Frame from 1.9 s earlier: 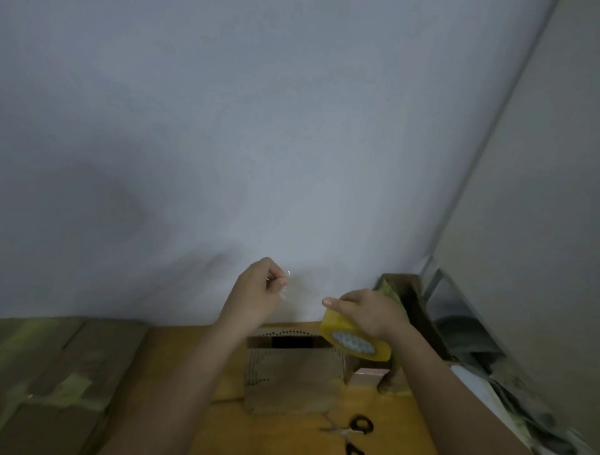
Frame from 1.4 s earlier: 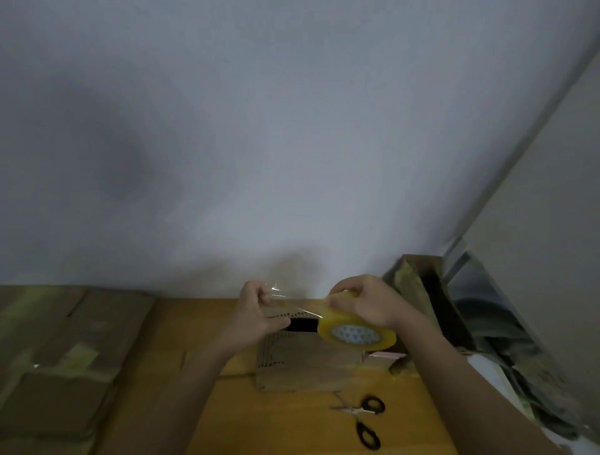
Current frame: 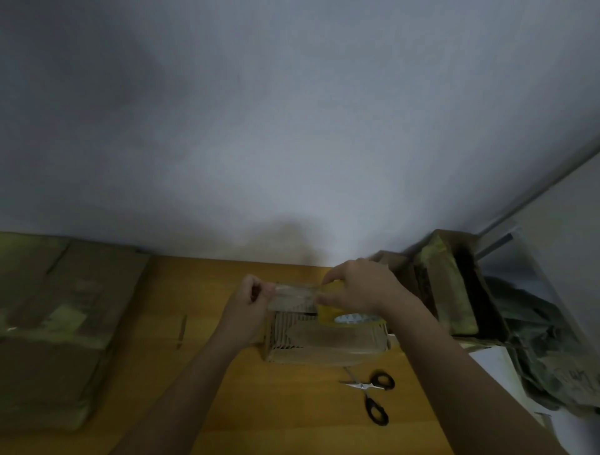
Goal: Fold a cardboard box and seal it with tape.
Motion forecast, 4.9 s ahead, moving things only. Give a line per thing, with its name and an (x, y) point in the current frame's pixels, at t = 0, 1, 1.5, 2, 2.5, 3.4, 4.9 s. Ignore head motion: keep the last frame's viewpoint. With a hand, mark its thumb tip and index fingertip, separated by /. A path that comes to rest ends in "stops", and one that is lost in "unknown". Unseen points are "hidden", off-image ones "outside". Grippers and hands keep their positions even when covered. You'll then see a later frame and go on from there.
yellow packing tape roll: (345, 308) (332, 302) (327, 301) (328, 303) (328, 300) (382, 308) (405, 333)
brown cardboard box with torn, ribbed flaps: (323, 330) (323, 330) (323, 330) (330, 325) (335, 328) (328, 330) (304, 329)
left hand: (272, 282)/(266, 297) (253, 306)/(256, 314) (264, 309)/(267, 317) (272, 319)/(269, 307) (278, 292)/(278, 290) (306, 359)/(298, 288) (298, 362)/(287, 289)
right hand: (310, 295)/(320, 280) (313, 279)/(329, 289) (308, 281)/(329, 291) (308, 283)/(334, 296) (310, 279)/(336, 295) (357, 286)/(388, 297) (366, 314)/(398, 312)

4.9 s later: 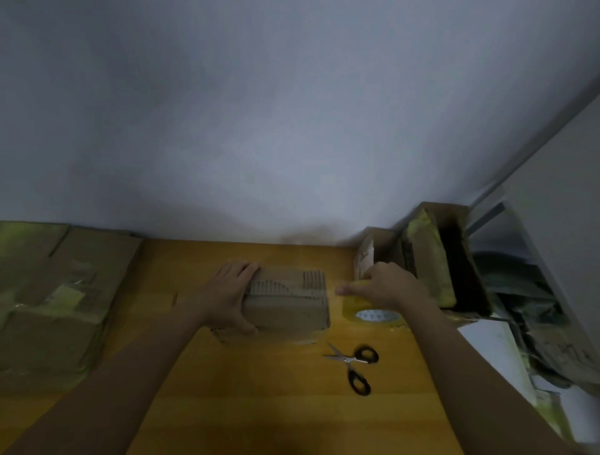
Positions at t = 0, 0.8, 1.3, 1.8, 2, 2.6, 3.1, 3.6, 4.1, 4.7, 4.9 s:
yellow packing tape roll: (373, 306) (346, 321) (349, 332) (344, 329) (341, 335) (297, 363) (295, 377) (298, 380) (299, 381) (300, 418) (300, 420)
brown cardboard box with torn, ribbed flaps: (274, 303) (261, 306) (259, 303) (254, 305) (256, 305) (281, 277) (281, 279) (287, 278) (287, 279) (303, 274) (318, 281)
left hand: (263, 333)/(261, 266) (283, 276)/(252, 272) (337, 310)/(339, 280) (243, 286)/(198, 261) (241, 300)/(213, 291) (299, 271)/(290, 231) (300, 272)/(289, 234) (305, 272)/(286, 241) (279, 331)/(302, 292) (267, 328)/(295, 289) (287, 373)/(272, 365)
right hand: (333, 288)/(370, 286) (316, 300)/(343, 307) (331, 305)/(344, 320) (314, 301)/(341, 315) (314, 304)/(341, 308) (301, 362)/(294, 358) (291, 368)/(293, 376) (292, 381)/(291, 369) (294, 389)/(293, 368) (297, 401)/(294, 398) (296, 402)/(291, 397)

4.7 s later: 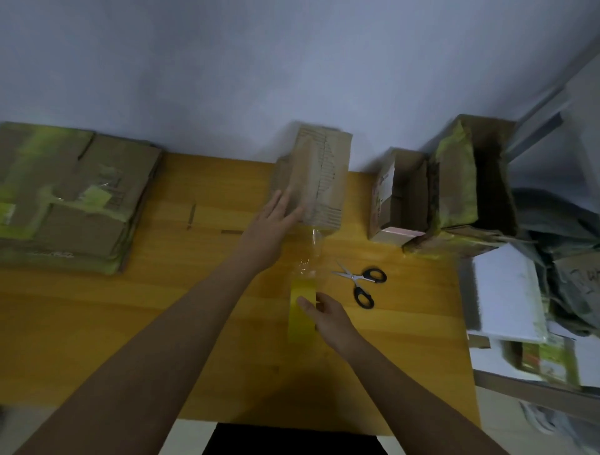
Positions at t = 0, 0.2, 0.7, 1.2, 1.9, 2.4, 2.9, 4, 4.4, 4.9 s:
yellow packing tape roll: (302, 311) (302, 314) (301, 313) (303, 315) (301, 318) (302, 312) (300, 324) (294, 269) (294, 264) (297, 271)
brown cardboard box with torn, ribbed flaps: (314, 181) (330, 189) (330, 189) (330, 189) (330, 189) (330, 189) (330, 189) (330, 189) (330, 189) (318, 185)
black-handled scissors: (359, 280) (359, 280) (357, 279) (357, 291) (348, 283) (345, 277) (346, 275) (362, 282) (352, 285) (347, 281)
left hand: (275, 231)/(305, 194) (293, 274)/(281, 269) (302, 287)/(303, 276) (306, 298)/(310, 285) (306, 305)/(308, 291) (312, 298)/(310, 288) (310, 292)/(305, 298) (299, 255)/(294, 257) (296, 256)/(293, 259) (293, 269)/(288, 272)
right hand: (300, 297)/(298, 297) (298, 297)/(296, 296) (362, 288)/(369, 274) (358, 298)/(364, 297) (341, 293)/(356, 295) (336, 288)/(361, 287) (339, 288)/(363, 282) (357, 301)/(381, 283) (358, 267)/(357, 259) (353, 228)/(362, 194)

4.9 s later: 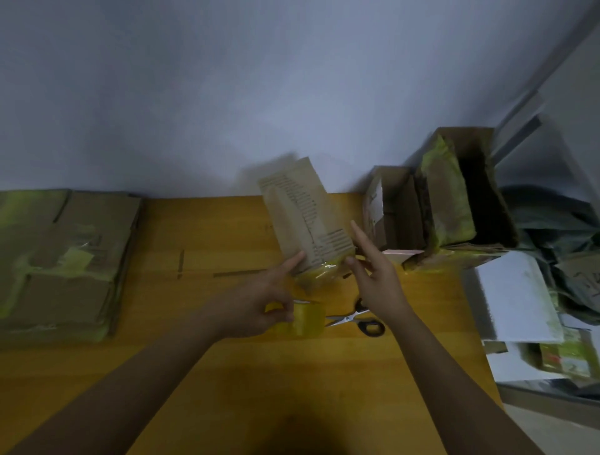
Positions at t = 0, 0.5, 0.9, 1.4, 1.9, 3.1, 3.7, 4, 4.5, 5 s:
yellow packing tape roll: (297, 318) (292, 313) (286, 306) (273, 288) (274, 288) (287, 301) (344, 299) (354, 312) (379, 308) (375, 268)
brown cardboard box with torn, ribbed flaps: (307, 220) (298, 224) (284, 215) stops
left hand: (293, 316)/(288, 321) (293, 312)/(290, 318) (285, 303)/(282, 304) (277, 280)/(271, 281) (277, 281)/(272, 282) (295, 294)/(295, 295) (326, 299)/(328, 278) (328, 281)/(333, 279) (318, 268)/(322, 268) (292, 301)/(251, 270)
right hand: (349, 259)/(353, 223) (307, 277)/(318, 243) (310, 265)/(310, 221) (313, 265)/(338, 223) (315, 269)/(303, 268) (298, 332)/(313, 303) (337, 294)/(338, 262) (337, 289)/(345, 256) (353, 275)/(350, 266) (343, 255)/(338, 251)

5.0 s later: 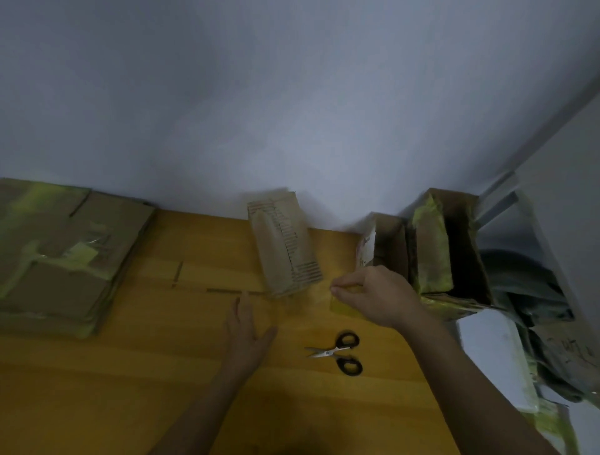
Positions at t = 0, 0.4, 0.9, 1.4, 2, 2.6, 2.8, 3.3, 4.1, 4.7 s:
yellow packing tape roll: (358, 303) (378, 309) (361, 351) (364, 365) (378, 382) (368, 354) (362, 349) (351, 349) (338, 347) (336, 348)
brown cardboard box with torn, ribbed flaps: (284, 244) (285, 243) (280, 293) (287, 294) (287, 294) (287, 294) (287, 294) (287, 294) (287, 294) (290, 284)
left hand: (277, 325)/(244, 289) (300, 296)/(296, 242) (268, 358)/(271, 287) (280, 317)/(272, 321) (283, 305)/(279, 310) (250, 318)/(246, 330) (252, 321)/(245, 331) (246, 322)/(240, 330) (251, 322)/(245, 317) (288, 303)/(267, 296)
right hand: (331, 286)/(327, 282) (352, 288)/(349, 284) (329, 325)/(324, 322) (330, 336)/(329, 322) (366, 347)/(362, 336) (335, 331)/(339, 328) (328, 330)/(334, 327) (320, 333)/(328, 330) (315, 325)/(320, 325) (315, 323)/(318, 325)

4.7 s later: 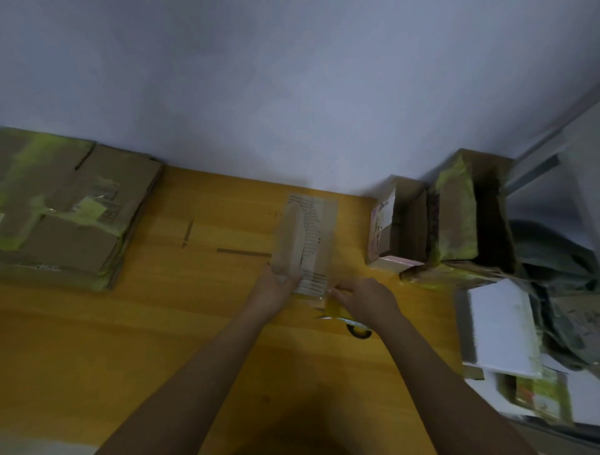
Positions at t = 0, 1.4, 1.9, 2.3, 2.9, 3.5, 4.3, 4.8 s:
yellow packing tape roll: (350, 311) (312, 349) (310, 339) (286, 348) (277, 345) (275, 351) (276, 354) (276, 357)
brown cardboard box with torn, ribbed flaps: (305, 246) (331, 242) (332, 239) (328, 235) stops
black-handled scissors: (351, 324) (351, 324) (351, 324) (351, 324) (347, 315) (337, 316) (309, 303) (314, 302)
left hand: (302, 265)/(280, 258) (310, 314)/(281, 286) (324, 335)/(308, 304) (299, 338)/(283, 314) (296, 331)/(286, 308) (293, 336)/(281, 312) (275, 314)/(278, 312) (276, 310)/(275, 313)
right hand: (329, 286)/(331, 288) (313, 321)/(311, 306) (307, 272)/(293, 227) (297, 261)/(290, 215) (353, 324)/(351, 308) (339, 324)/(343, 317) (305, 313)/(320, 311) (312, 313)/(327, 306)

